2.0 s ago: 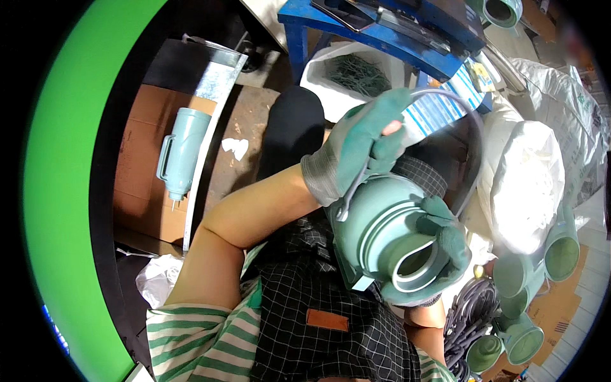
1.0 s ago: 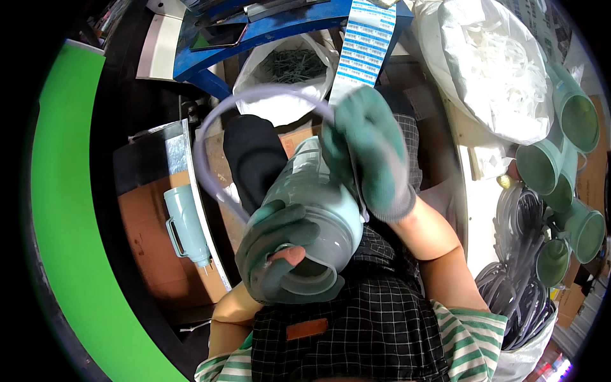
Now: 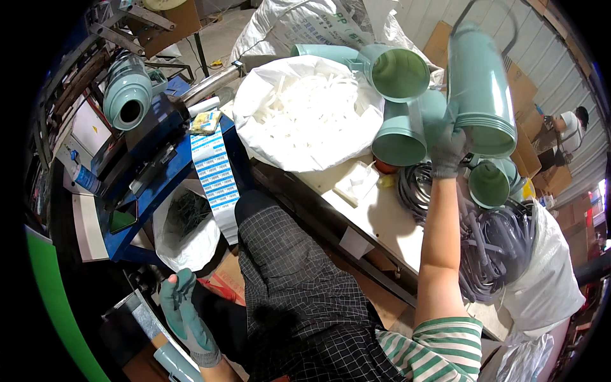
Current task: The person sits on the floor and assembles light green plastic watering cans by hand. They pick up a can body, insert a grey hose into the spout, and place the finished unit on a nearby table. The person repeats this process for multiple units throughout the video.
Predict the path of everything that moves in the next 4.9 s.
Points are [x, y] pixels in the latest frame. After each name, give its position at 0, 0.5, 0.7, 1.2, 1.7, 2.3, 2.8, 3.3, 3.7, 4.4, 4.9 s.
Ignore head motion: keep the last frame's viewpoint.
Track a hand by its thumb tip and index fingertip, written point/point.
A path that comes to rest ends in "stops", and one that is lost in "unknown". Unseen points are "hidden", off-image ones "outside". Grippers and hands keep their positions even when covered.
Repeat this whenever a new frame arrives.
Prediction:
light green plastic can body: [480, 91] [433, 121] stops
light green plastic can body: [179, 365] [179, 365] [179, 365] [189, 373] [160, 288] [203, 287] [194, 292] [206, 304] [203, 308] [161, 254] [220, 289]
left hand: [180, 302]/[170, 275] [210, 291]/[187, 275] [195, 303]/[175, 299] outside [176, 356]/[167, 346] [231, 302]/[204, 275] [228, 311]/[213, 298] [247, 324]/[232, 307] [249, 329]/[226, 309] [207, 282]/[156, 267] [246, 302]/[208, 278]
right hand: [446, 114]/[445, 114] [386, 152]/[402, 135] [282, 241]/[280, 217] [247, 301]/[232, 283] [208, 315]/[200, 283] [243, 300]/[226, 256] [211, 301]/[194, 278] [226, 320]/[200, 291] [227, 322]/[197, 298] [193, 276]/[165, 244] [288, 167]/[288, 156]

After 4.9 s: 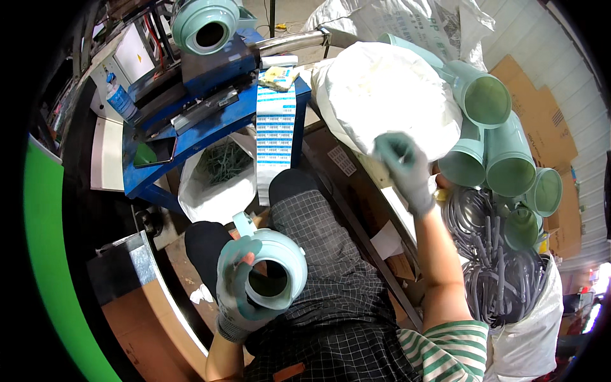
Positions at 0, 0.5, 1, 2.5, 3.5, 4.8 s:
light green plastic can body: [273, 267] [275, 269] [265, 262] [259, 254] [301, 271] [263, 247]
small blue and white sticker: hidden hidden hidden hidden [277, 101] [209, 254]
left hand: [288, 283]/[259, 251] [289, 289]/[266, 258] [280, 282]/[265, 257] [251, 257]/[249, 248] [283, 116]/[278, 104] [206, 263]/[209, 264]
right hand: [373, 154]/[374, 142] [411, 101]/[410, 98] [284, 245]/[270, 220] [281, 281]/[275, 268] [380, 291]/[361, 242] [335, 297]/[342, 246]

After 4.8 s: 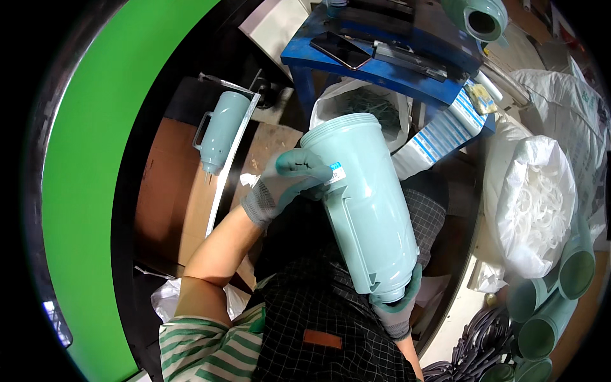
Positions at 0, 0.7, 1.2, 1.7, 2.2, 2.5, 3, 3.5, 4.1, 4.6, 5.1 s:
light green plastic can body: [363, 205] [410, 205] [560, 181] outside [483, 19] stops
light green plastic can body: [477, 17] [477, 17] [486, 14] [357, 239] [368, 228] [369, 244] [377, 253] [377, 249] [381, 252] [384, 249] [357, 235]
curved grey plastic handle: hidden hidden hidden hidden hidden hidden hidden [505, 325] [504, 333] [499, 299] [383, 65]
left hand: [326, 176]/[324, 178] [374, 126]/[369, 101] [479, 105]/[479, 69] [339, 261]/[338, 255] [328, 252]/[325, 241] [325, 264]/[326, 255] [337, 283]/[341, 280] [325, 297]/[348, 257] [340, 266]/[355, 253] [359, 243]/[371, 209] [319, 105]/[324, 116]
right hand: [368, 293]/[416, 265] [406, 304]/[448, 258] [542, 285]/[554, 261] [498, 20]/[485, 15] [461, 177]/[463, 161] [496, 310]/[500, 315] [479, 328]/[481, 333] [503, 353]/[497, 347] [501, 354]/[502, 347] [509, 352]/[497, 346] [336, 281]/[388, 235]

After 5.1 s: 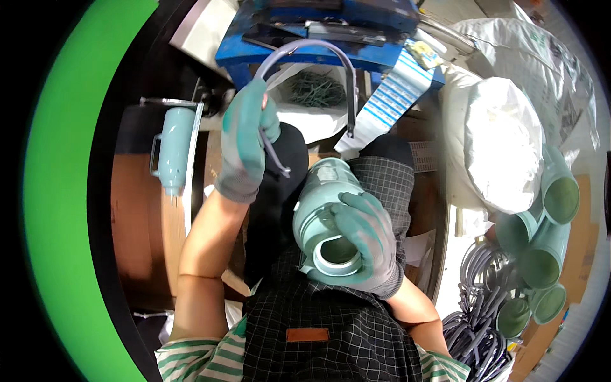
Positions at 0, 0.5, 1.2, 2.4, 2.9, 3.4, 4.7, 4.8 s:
light green plastic can body: [329, 215] [369, 234] [359, 243] [312, 219] [558, 297] [519, 348] stops
curved grey plastic handle: [313, 43] [340, 104] [367, 102] [212, 68] [569, 337] hidden hidden hidden
left hand: [258, 98]/[266, 108] [312, 115]/[329, 137] [314, 147]/[323, 173] [301, 249]/[300, 202] [288, 211]/[294, 94] [305, 165]/[317, 140] [307, 210]/[304, 201] [308, 209]/[306, 201]
right hand: [324, 266]/[360, 206] [395, 301]/[430, 213] [438, 212]/[423, 200] [410, 178]/[431, 152] [527, 333]/[536, 328] [522, 334]/[523, 344] [305, 218]/[309, 215] [307, 216]/[309, 213]

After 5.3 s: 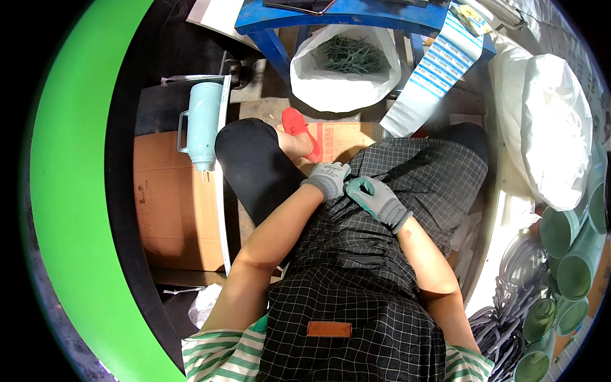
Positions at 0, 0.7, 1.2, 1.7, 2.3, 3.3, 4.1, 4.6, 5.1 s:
light green plastic can body: [203, 125] [203, 125] [203, 125] [203, 125] [207, 126] [330, 169] [362, 162] [369, 174] [369, 179]
thin green plastic stick: hidden hidden hidden [181, 177] hidden [298, 253] [350, 215] [342, 212] [347, 246]
left hand: [347, 183]/[344, 174] [349, 184]/[344, 174] [352, 184]/[345, 174] [282, 128]/[264, 110] [183, 137]/[183, 150] [279, 151]/[294, 135] [363, 206]/[367, 187] [349, 221]/[345, 202] [352, 250]/[364, 227]
right hand: [348, 192]/[351, 189] [348, 192]/[352, 190] [349, 191]/[353, 189] [371, 167]/[365, 165] [357, 190]/[358, 185] [382, 171]/[330, 172] [346, 195]/[366, 141] [335, 212]/[344, 166] [345, 225]/[350, 173]

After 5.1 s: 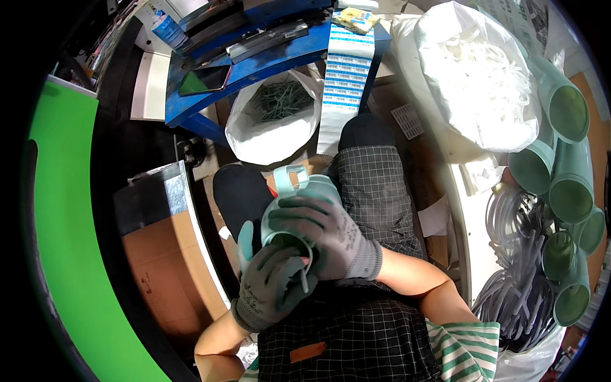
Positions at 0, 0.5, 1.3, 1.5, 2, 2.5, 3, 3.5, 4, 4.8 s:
light green plastic can body: [299, 220] [288, 224] [333, 228] [320, 225] [312, 224] [310, 212] [308, 201] [306, 191] [347, 208] [339, 223]
left hand: [310, 282]/[305, 261] [303, 270]/[305, 255] [349, 257]/[328, 209] [342, 257]/[319, 213] [317, 228]/[280, 200] [315, 234]/[290, 219] [300, 234]/[284, 198] [284, 213]/[284, 195] [331, 212]/[321, 178] [334, 78]/[321, 69]
right hand: [294, 264]/[275, 223] [296, 257]/[276, 212] [379, 262]/[357, 204] [455, 115]/[455, 99] [445, 87]/[446, 79] [286, 233]/[285, 213] [280, 241]/[282, 221] [293, 235]/[286, 222] [362, 238]/[373, 209] [406, 277]/[411, 219]

